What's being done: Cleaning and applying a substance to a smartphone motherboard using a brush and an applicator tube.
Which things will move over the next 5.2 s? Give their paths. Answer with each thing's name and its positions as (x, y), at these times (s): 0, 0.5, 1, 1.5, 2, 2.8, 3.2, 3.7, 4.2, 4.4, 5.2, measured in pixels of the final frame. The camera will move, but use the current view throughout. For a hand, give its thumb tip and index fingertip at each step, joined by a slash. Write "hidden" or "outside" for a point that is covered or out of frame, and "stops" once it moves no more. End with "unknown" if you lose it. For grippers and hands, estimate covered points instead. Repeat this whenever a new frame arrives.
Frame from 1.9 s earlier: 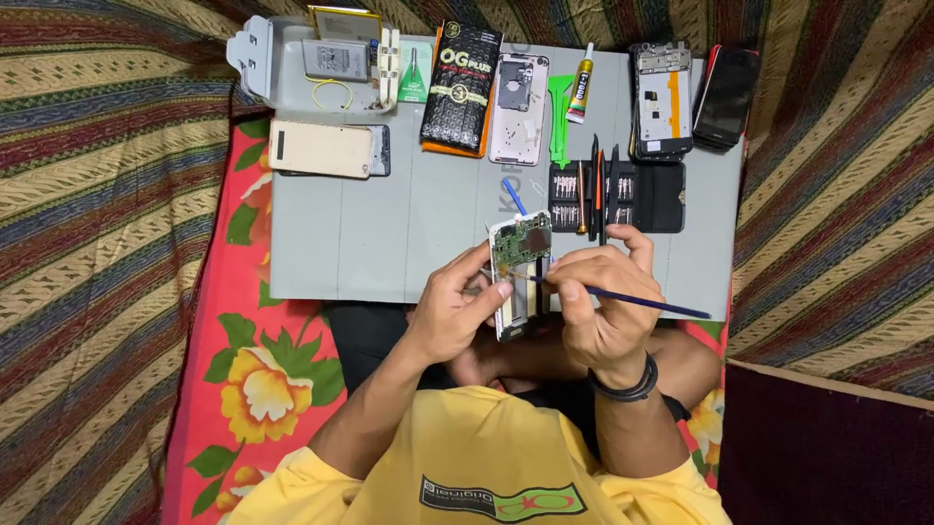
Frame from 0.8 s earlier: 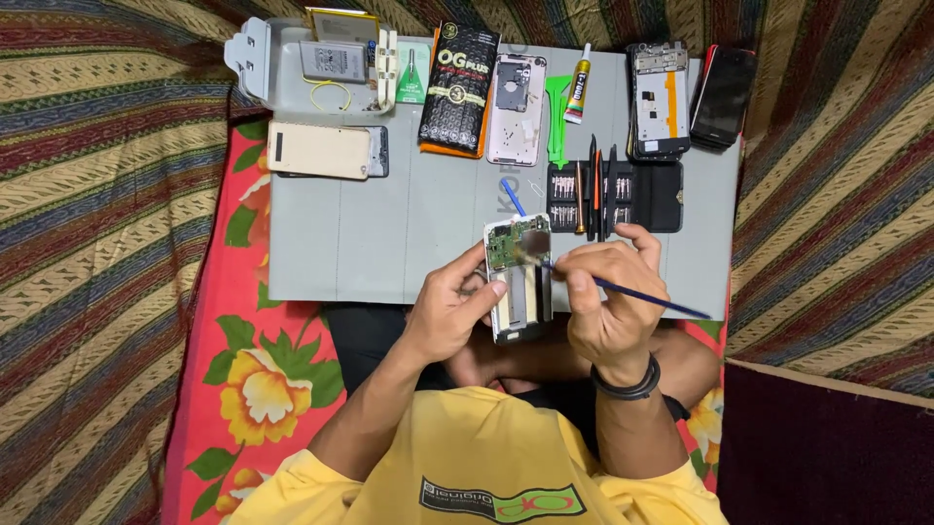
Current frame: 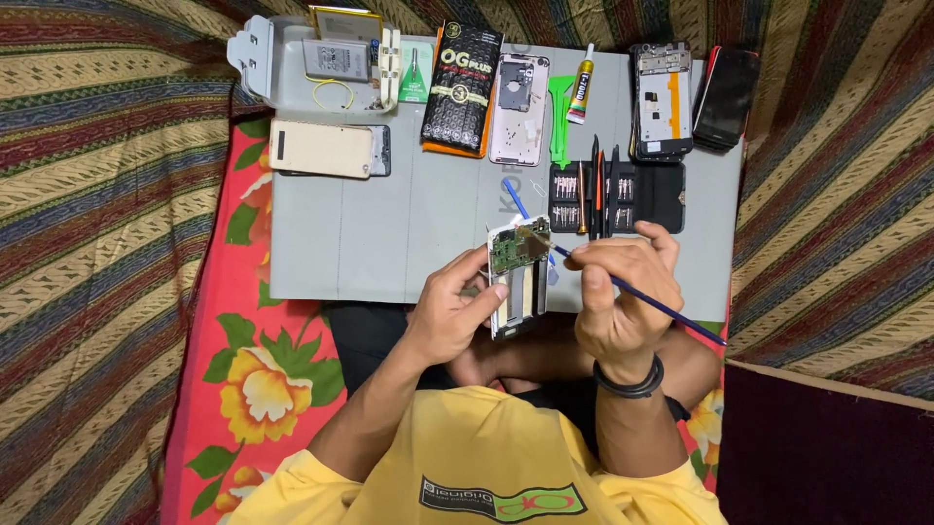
opened smartphone with green motherboard: (518, 276) (521, 275) (522, 272) (523, 271) (522, 274) (521, 275) (518, 275) (503, 285) (480, 286) (481, 290) (486, 292)
long blue-handled paintbrush: (623, 286) (627, 290) (665, 282) (689, 268) (676, 261) (698, 259) (689, 259) (712, 273) (671, 265) (673, 268) (680, 271)
left hand: (500, 289)/(503, 241) (502, 290)/(504, 241) (506, 291)/(509, 240) (505, 293)/(509, 244) (506, 294)/(511, 245) (502, 294)/(508, 250) (501, 293)/(508, 253) (477, 282)/(490, 240) (462, 272)/(478, 232) (462, 275)/(480, 234) (469, 282)/(484, 238)
right hand: (589, 263)/(571, 258) (593, 269)/(571, 264) (624, 259)/(598, 254) (635, 239)/(623, 237) (630, 235)/(613, 238) (677, 243)/(637, 240) (661, 241)/(626, 239) (688, 256)/(652, 242) (608, 246)/(604, 243) (610, 245)/(607, 239) (616, 249)/(603, 249)

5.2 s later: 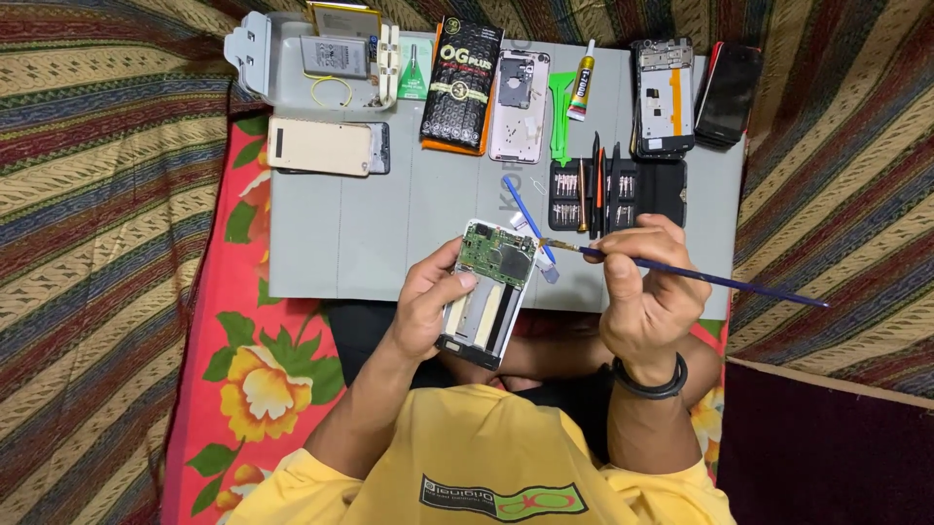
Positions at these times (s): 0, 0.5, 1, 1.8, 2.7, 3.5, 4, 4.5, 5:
opened smartphone with green motherboard: (486, 292) (488, 291) (489, 290) (489, 286) (490, 285) (493, 281) (489, 264) (492, 266) (496, 265)
long blue-handled paintbrush: (682, 271) (680, 276) (680, 280) (669, 268) (677, 269) (672, 274) (629, 291) (620, 293) (617, 292)
left hand: (469, 281)/(484, 237) (469, 284)/(483, 237) (470, 283)/(485, 236) (472, 281)/(484, 236) (474, 283)/(483, 238) (478, 278)/(485, 234) (477, 266)/(474, 217) (476, 264)/(476, 215) (481, 262)/(483, 214)
right hand: (616, 249)/(604, 249) (612, 258)/(603, 260) (613, 257)/(603, 257) (605, 250)/(595, 253) (619, 247)/(605, 246) (621, 247)/(604, 246) (581, 271)/(572, 268) (569, 271)/(560, 268) (562, 277)/(555, 280)

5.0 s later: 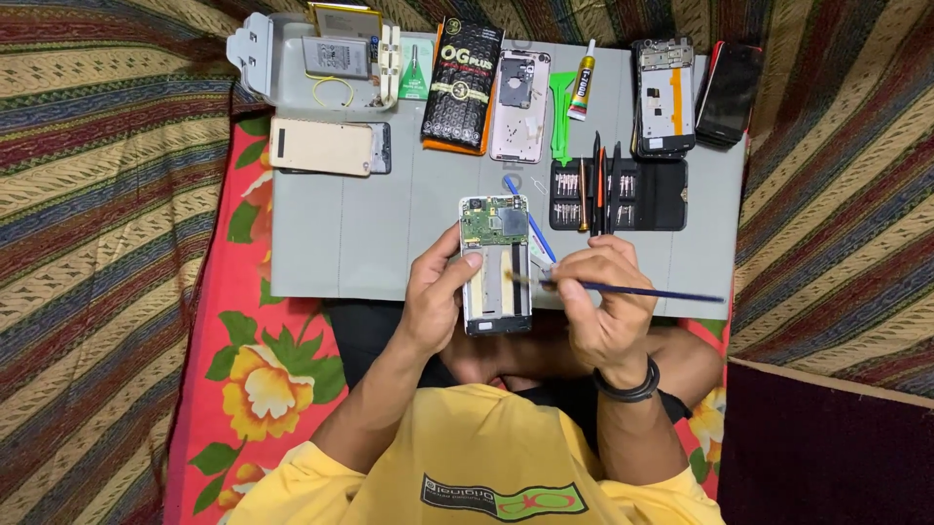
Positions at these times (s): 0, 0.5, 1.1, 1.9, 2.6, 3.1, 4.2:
opened smartphone with green motherboard: (495, 264) (494, 258) (490, 256) (491, 238) (493, 235) (486, 231) (473, 224)
long blue-handled paintbrush: (614, 289) (617, 301) (614, 300) (593, 298) (582, 302) (582, 299) (630, 297)
left hand: (480, 260)/(482, 213) (476, 257)/(478, 212) (476, 260)/(474, 212) (483, 263)/(476, 219) (483, 263)/(484, 237) (482, 263)/(477, 236) (451, 237)/(442, 201)
right hand: (559, 275)/(552, 278) (562, 292)/(554, 296) (559, 291)/(551, 292) (549, 275)/(546, 281) (533, 278)/(529, 283) (541, 278)/(534, 280) (586, 273)/(575, 275)

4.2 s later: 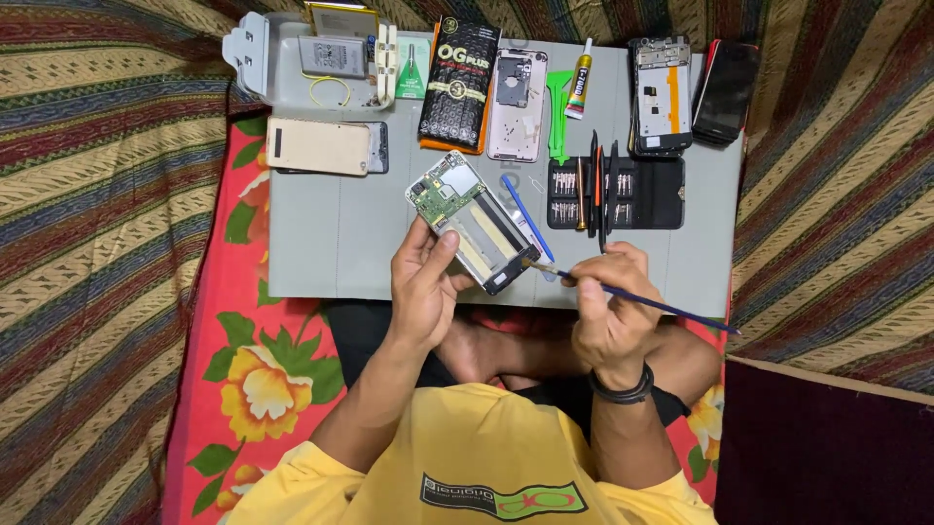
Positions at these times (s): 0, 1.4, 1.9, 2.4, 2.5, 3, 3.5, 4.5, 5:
opened smartphone with green motherboard: (471, 223) (476, 229) (494, 246) (498, 253) (498, 253) (496, 254) (495, 253) (500, 263) (508, 268)
long blue-handled paintbrush: (629, 296) (658, 293) (614, 299) (617, 292) (616, 295) (626, 300) (653, 304) (649, 300) (581, 290)
left hand: (449, 235)/(440, 200) (456, 240)/(450, 205) (473, 248)/(474, 212) (477, 255)/(480, 219) (478, 257)/(480, 221) (475, 257)/(478, 221) (473, 260)/(478, 224) (486, 275)/(493, 237) (500, 292)/(502, 256)
right hand: (584, 272)/(573, 274) (623, 261)/(611, 252) (572, 273)/(563, 264) (584, 263)/(573, 251) (580, 266)/(567, 258) (585, 276)/(569, 271) (612, 278)/(588, 278) (622, 272)/(601, 254) (539, 254)/(548, 244)

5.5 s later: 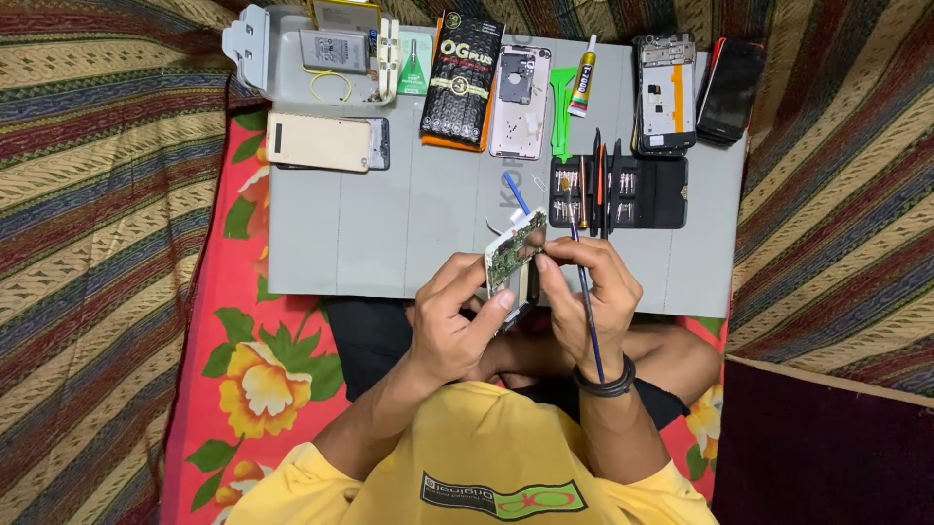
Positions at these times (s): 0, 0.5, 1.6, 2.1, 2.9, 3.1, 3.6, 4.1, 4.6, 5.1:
opened smartphone with green motherboard: (515, 270) (517, 270) (516, 269) (504, 264) (498, 261) (497, 261) (497, 261) (498, 262) stops
long blue-handled paintbrush: (585, 292) (594, 289) (593, 289) (595, 298) (583, 299) (582, 300) (578, 301) (577, 311) (572, 315) (554, 324)
left hand: (512, 292)/(507, 251) (512, 292)/(508, 255) (508, 291)/(507, 254) (484, 267)/(489, 224) (497, 271)/(484, 218) (496, 269)/(484, 218) (496, 269)/(488, 220) (494, 271)/(485, 221) (494, 260)/(458, 195) (501, 256)/(493, 210)
right hand: (542, 252)/(549, 249) (546, 254)/(556, 251) (547, 254)/(556, 249) (548, 285)/(555, 268) (538, 284)/(549, 270) (534, 283)/(545, 270) (536, 284)/(543, 273) (530, 290)/(541, 277) (526, 295)/(537, 285) (515, 295)/(524, 293)

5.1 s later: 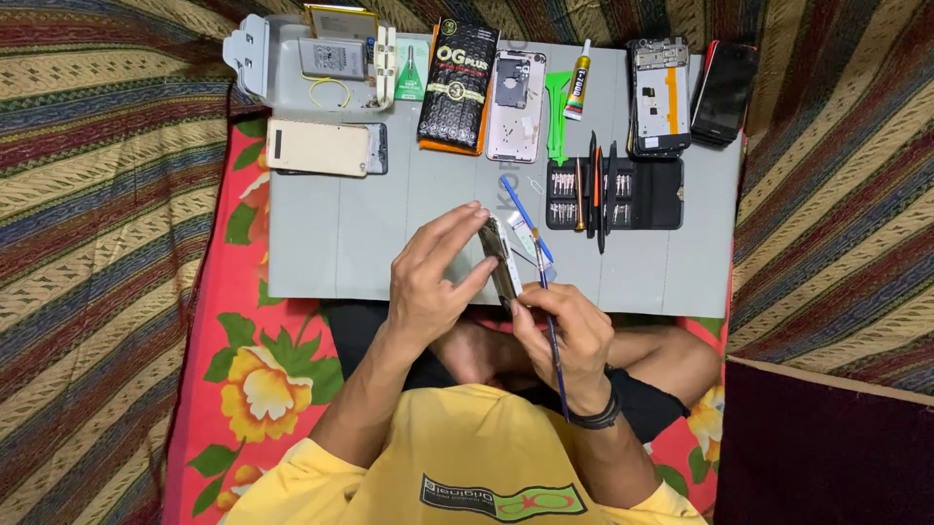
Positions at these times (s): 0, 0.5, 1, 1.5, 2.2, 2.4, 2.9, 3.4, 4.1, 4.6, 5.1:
opened smartphone with green motherboard: (501, 264) (503, 263) (500, 265) (503, 276) (499, 271) (496, 272) (494, 275) (499, 277) (493, 282) (487, 293) (499, 271)
long blue-handled paintbrush: (550, 324) (545, 329) (551, 329) (583, 311) (562, 304) (562, 308) (565, 314) (560, 309) (562, 313) (559, 317) (568, 300)
left hand: (497, 258)/(488, 212) (497, 260)/(486, 213) (497, 262)/(485, 217) (496, 270)/(469, 212) (504, 275)/(482, 225) (495, 275)/(473, 220) (492, 277)/(473, 220) (497, 281)/(482, 233) (497, 284)/(486, 242) (493, 295)/(500, 240) (498, 283)/(508, 255)
right hand: (511, 296)/(520, 294) (509, 302)/(513, 301) (513, 303)/(517, 302) (546, 300)/(556, 293) (525, 284)/(535, 276) (527, 290)/(537, 282) (528, 296)/(538, 288) (529, 295)/(540, 287) (526, 302)/(538, 291) (524, 305)/(531, 295) (538, 283)/(548, 270)

